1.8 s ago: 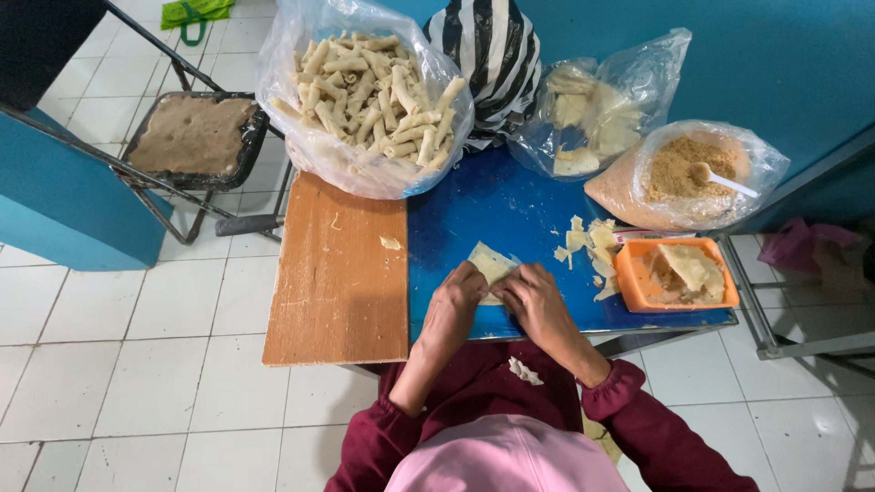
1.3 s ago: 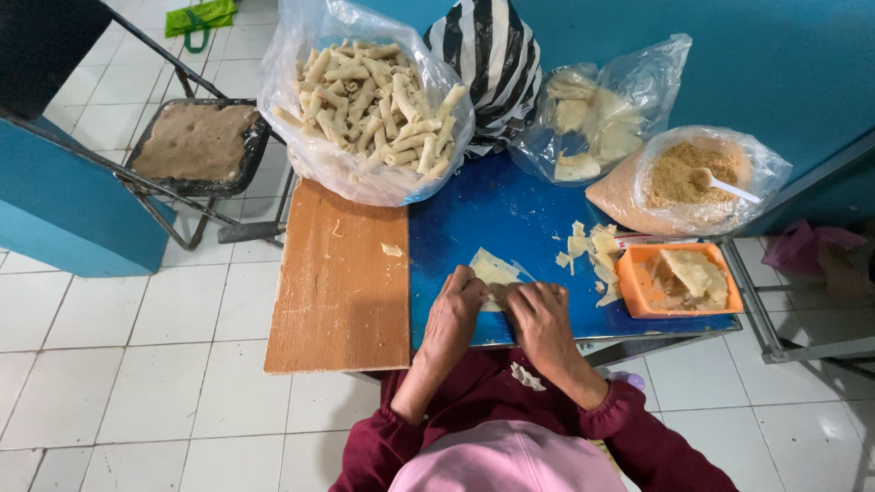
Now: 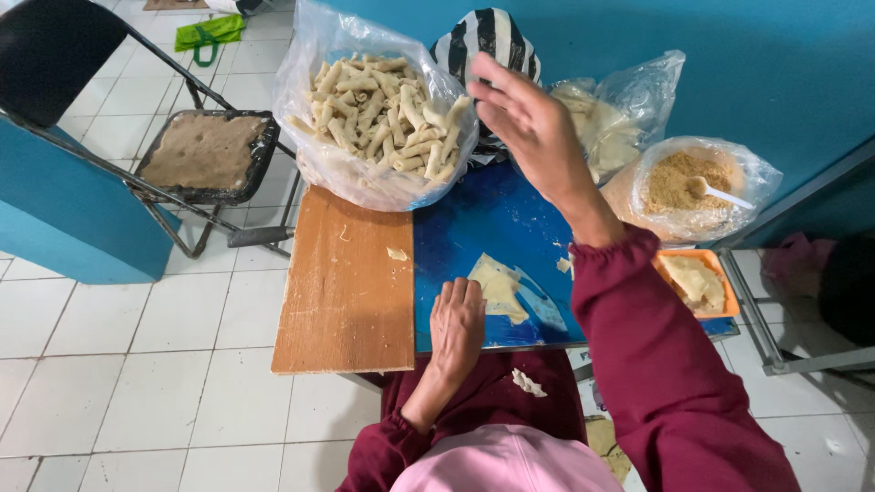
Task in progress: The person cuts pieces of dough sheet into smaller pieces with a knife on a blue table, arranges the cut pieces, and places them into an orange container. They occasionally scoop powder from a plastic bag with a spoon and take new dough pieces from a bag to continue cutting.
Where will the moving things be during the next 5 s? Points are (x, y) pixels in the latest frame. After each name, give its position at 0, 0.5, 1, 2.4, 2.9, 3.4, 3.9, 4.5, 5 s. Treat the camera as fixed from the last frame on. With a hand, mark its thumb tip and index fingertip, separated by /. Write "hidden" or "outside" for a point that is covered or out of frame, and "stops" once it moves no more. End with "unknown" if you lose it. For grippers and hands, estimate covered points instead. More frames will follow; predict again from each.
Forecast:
white plastic spoon: (718, 194) (714, 196) (693, 206) (530, 334) (574, 301) (715, 182) stops
thin dough wrapper: (503, 299) (540, 289) (519, 319) (510, 324) (513, 324) (513, 323) (515, 323) (504, 325) (507, 319)
left hand: (480, 301)/(476, 296) (531, 293)/(521, 292) (493, 313)/(487, 315) (490, 323)/(485, 309) (496, 334)/(489, 313) (502, 341)/(502, 315) (513, 355)/(520, 329) (503, 347)/(499, 317) (490, 323)/(499, 322)
right hand: (483, 108)/(484, 58) (731, 211)/(730, 204) (726, 219)/(719, 213) (561, 343)/(555, 335) (611, 316)/(610, 310) (702, 219)/(713, 199) (539, 349)/(545, 334) (516, 341)/(513, 318) (518, 326)/(512, 313)

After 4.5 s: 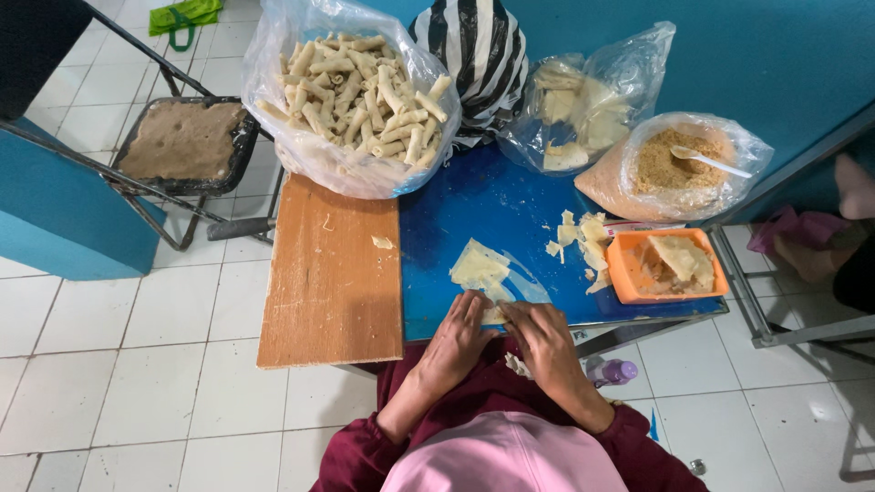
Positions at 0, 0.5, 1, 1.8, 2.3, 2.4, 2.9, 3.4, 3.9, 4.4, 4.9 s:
thin dough wrapper: (495, 310) (498, 304) (494, 307) (497, 299) (494, 294) (495, 290) (497, 281) (516, 245) hidden hidden hidden
thin dough wrapper: (480, 264) (480, 264) (480, 264) (480, 264) (480, 264) (480, 264) (480, 264) (480, 264) (493, 266) (507, 279) (505, 283)
left hand: (494, 332)/(490, 303) (481, 308)/(490, 307) (492, 315)/(493, 307) (483, 297)/(488, 297) (491, 299)/(487, 290) (487, 290)/(487, 282) (464, 272)/(457, 261) (465, 270)/(460, 266) (490, 263)/(483, 243) (485, 276)/(498, 241) (478, 286)/(495, 248)
right hand: (507, 326)/(504, 303) (509, 311)/(502, 298) (503, 312)/(504, 300) (501, 307)/(504, 295) (506, 300)/(507, 289) (510, 295)/(506, 286) (513, 294)/(505, 281) (532, 248)/(517, 240) (522, 96)/(504, 75) (714, 166)/(725, 164) (720, 180)/(725, 177)

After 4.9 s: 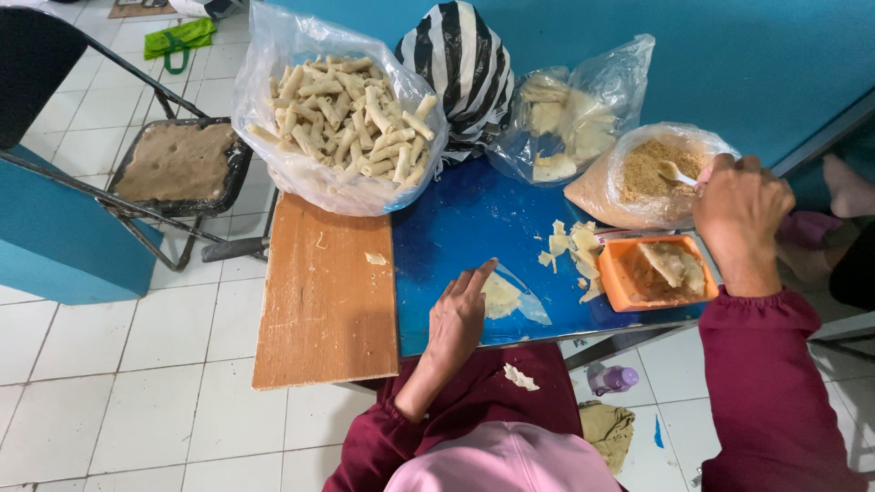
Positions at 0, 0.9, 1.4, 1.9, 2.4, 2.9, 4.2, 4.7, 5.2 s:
white plastic spoon: (688, 180) (662, 190) (586, 241) (517, 298) (530, 287) (634, 184) stops
left hand: (474, 298)/(489, 259) (473, 308)/(466, 276) (468, 308)/(460, 287) (469, 303)/(467, 300) (465, 301)/(465, 300) (465, 293)/(465, 297) (473, 291)/(480, 293) (486, 299)/(483, 297) (479, 289)/(477, 293)
right hand: (708, 185)/(712, 182) (679, 194)/(675, 182) (606, 249)/(598, 233) (534, 311)/(523, 298) (558, 301)/(552, 288) (615, 208)/(611, 202) (502, 294)/(501, 287) (496, 305)/(496, 292) (492, 300)/(493, 287)

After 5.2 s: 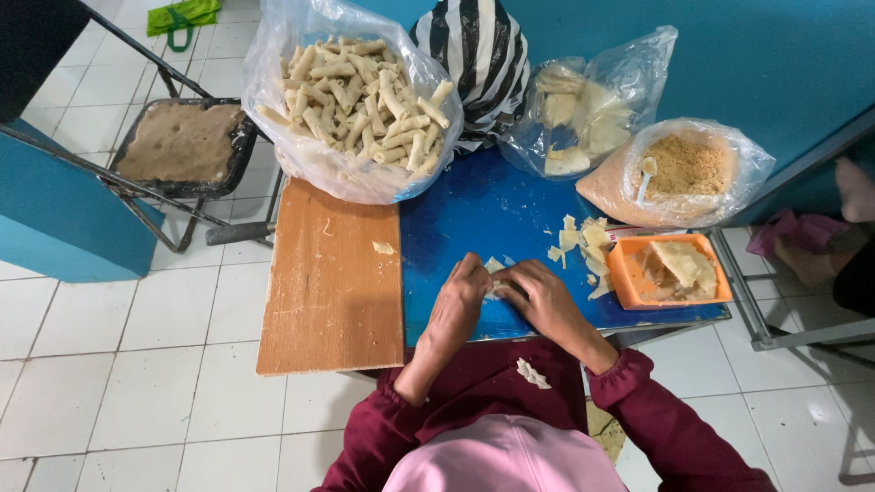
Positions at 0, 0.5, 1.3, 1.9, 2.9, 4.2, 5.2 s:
white plastic spoon: (645, 179) (645, 179) (645, 179) (645, 179) (662, 180) (521, 285) (696, 176)
left hand: (484, 282)/(482, 286) (486, 288)/(486, 280) (479, 288)/(470, 278) (487, 282)/(479, 279) (478, 293)/(488, 260) (471, 294)/(463, 261) (491, 305)/(485, 268)
right hand: (497, 293)/(498, 280) (505, 291)/(503, 278) (502, 276)/(488, 261) (533, 110)/(515, 90) (682, 199)/(677, 179) (551, 295)/(540, 285) (727, 213)/(721, 206)

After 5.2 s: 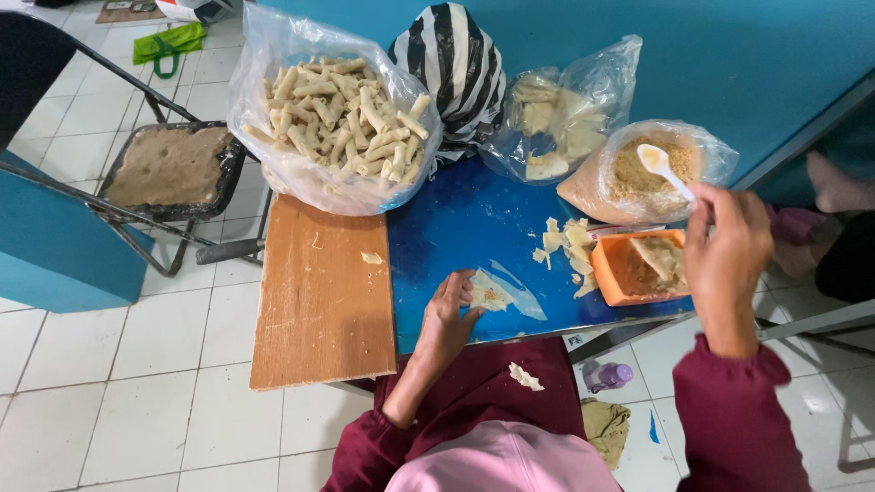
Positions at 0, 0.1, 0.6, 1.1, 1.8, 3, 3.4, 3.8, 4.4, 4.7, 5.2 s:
white plastic spoon: (670, 175) (661, 171) (643, 175) stops
thin dough wrapper: (489, 292) (488, 291) (491, 292) (491, 294) (484, 286) (483, 284) (484, 283) (481, 280) (473, 275) (481, 267) (485, 279)
left hand: (483, 310)/(474, 274) (483, 314)/(476, 276) (486, 309)/(479, 278) (494, 313)/(486, 281) (475, 299)/(480, 294) (474, 278)/(471, 281) (476, 290)/(471, 280) (475, 288)/(475, 274) (462, 275)/(463, 262) (460, 275)/(458, 249) (481, 280)/(482, 264)
right hand: (702, 209)/(696, 202) (681, 185)/(681, 179) (512, 307)/(514, 293) (511, 295)/(512, 289) (494, 290)/(497, 284) (488, 292)/(490, 282) (492, 291)/(488, 277) (497, 283)/(488, 270) (492, 283)/(482, 267) (491, 271)/(484, 263) (509, 274)/(499, 272)

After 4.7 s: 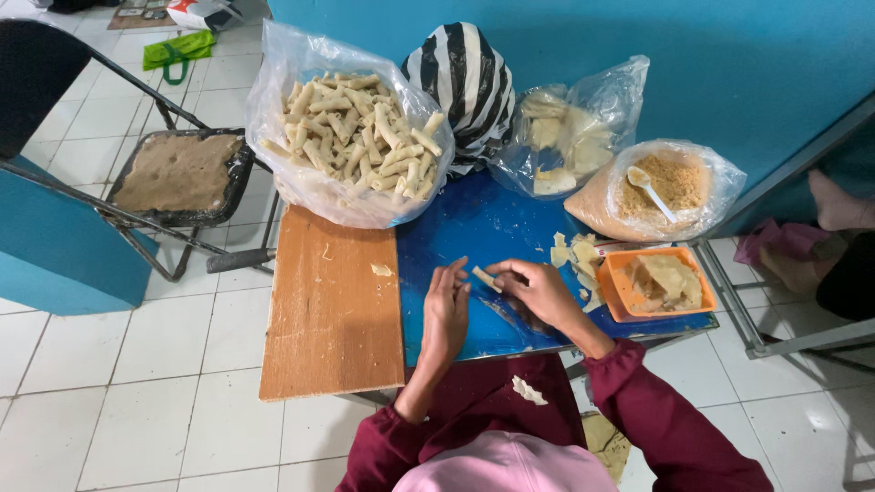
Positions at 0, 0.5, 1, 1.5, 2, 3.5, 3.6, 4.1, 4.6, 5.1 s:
thin dough wrapper: (487, 279) (492, 291) (497, 290) (505, 296) (512, 301) (511, 310) stops
left hand: (466, 287)/(464, 261) (487, 293)/(489, 276) (492, 296)/(493, 278) (503, 301)/(500, 281) (511, 307)/(500, 287) (520, 316)/(513, 303) (520, 317)/(514, 305) (522, 320)/(516, 306) (512, 319)/(507, 305) (507, 321)/(503, 298)
right hand: (496, 283)/(490, 275) (516, 287)/(506, 285) (514, 302)/(514, 278) (627, 324)/(647, 293) (618, 328)/(639, 303) (541, 339)/(532, 312) (540, 340)/(531, 312) (544, 338)/(535, 312) (543, 331)/(522, 323) (541, 334)/(514, 323)

